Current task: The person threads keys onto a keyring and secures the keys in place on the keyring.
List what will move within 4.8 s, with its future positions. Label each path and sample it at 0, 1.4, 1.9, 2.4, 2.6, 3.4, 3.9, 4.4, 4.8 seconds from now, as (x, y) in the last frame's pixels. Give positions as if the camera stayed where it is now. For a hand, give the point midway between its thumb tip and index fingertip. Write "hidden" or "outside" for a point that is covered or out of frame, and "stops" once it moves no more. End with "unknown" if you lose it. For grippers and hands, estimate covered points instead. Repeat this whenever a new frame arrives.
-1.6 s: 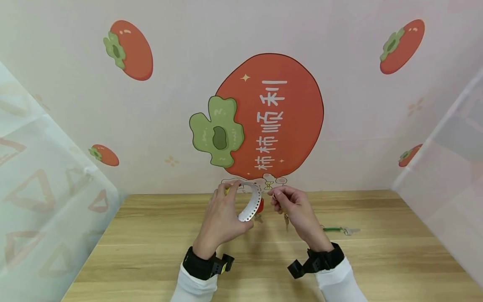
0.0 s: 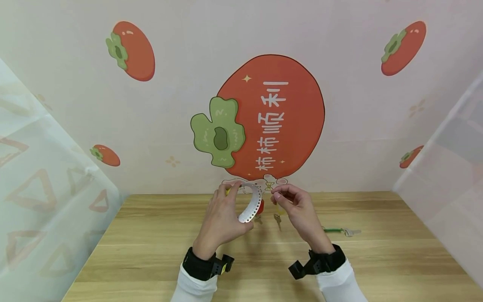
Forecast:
key with yellow tag: (276, 211) (270, 210) (271, 213) (273, 211) (272, 212) (267, 216) stops
right hand: (270, 195) (271, 196) (271, 198) (271, 199) (270, 200) (266, 204) stops

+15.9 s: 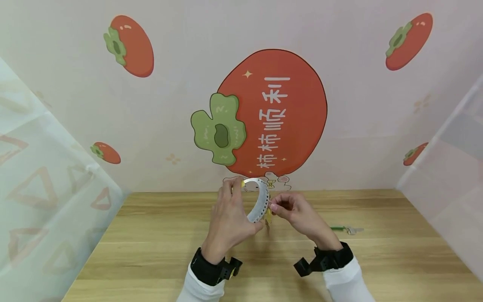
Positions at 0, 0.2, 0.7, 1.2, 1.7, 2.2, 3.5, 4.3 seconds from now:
key with yellow tag: (269, 216) (268, 215) (265, 209) (263, 209) (263, 207) (263, 207) (269, 203) hidden
right hand: (266, 209) (266, 207) (262, 200) (262, 200) (264, 197) (259, 202) (266, 199) (263, 199)

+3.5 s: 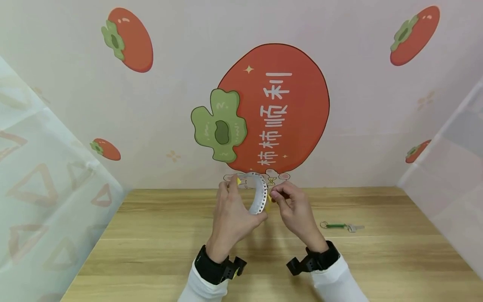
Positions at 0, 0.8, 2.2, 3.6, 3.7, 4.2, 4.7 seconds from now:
perforated metal keyring plate with yellow handle: (254, 193) (253, 193) (253, 197) (259, 192) stops
left hand: (248, 194) (247, 195) (247, 201) (259, 211) (260, 212) (264, 213) (263, 208)
right hand: (267, 196) (264, 196) (267, 196) (273, 192) stops

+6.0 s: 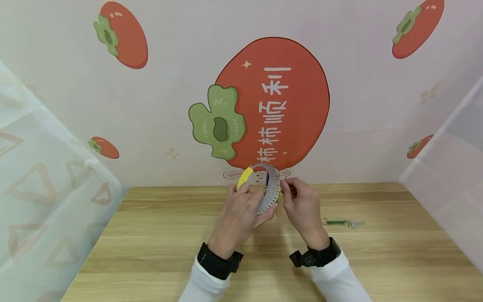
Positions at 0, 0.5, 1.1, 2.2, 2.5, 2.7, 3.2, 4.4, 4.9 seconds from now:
perforated metal keyring plate with yellow handle: (263, 187) (263, 184) (265, 183) (269, 185) (268, 184) (266, 184) (265, 184) (268, 203) (282, 209)
left hand: (266, 206) (265, 206) (268, 203) (269, 204) (269, 203) (268, 201) (268, 201) (253, 191) (278, 244)
right hand: (279, 185) (277, 182) (277, 182) (283, 179) (283, 177) (282, 179) (278, 186) (275, 200) (282, 201)

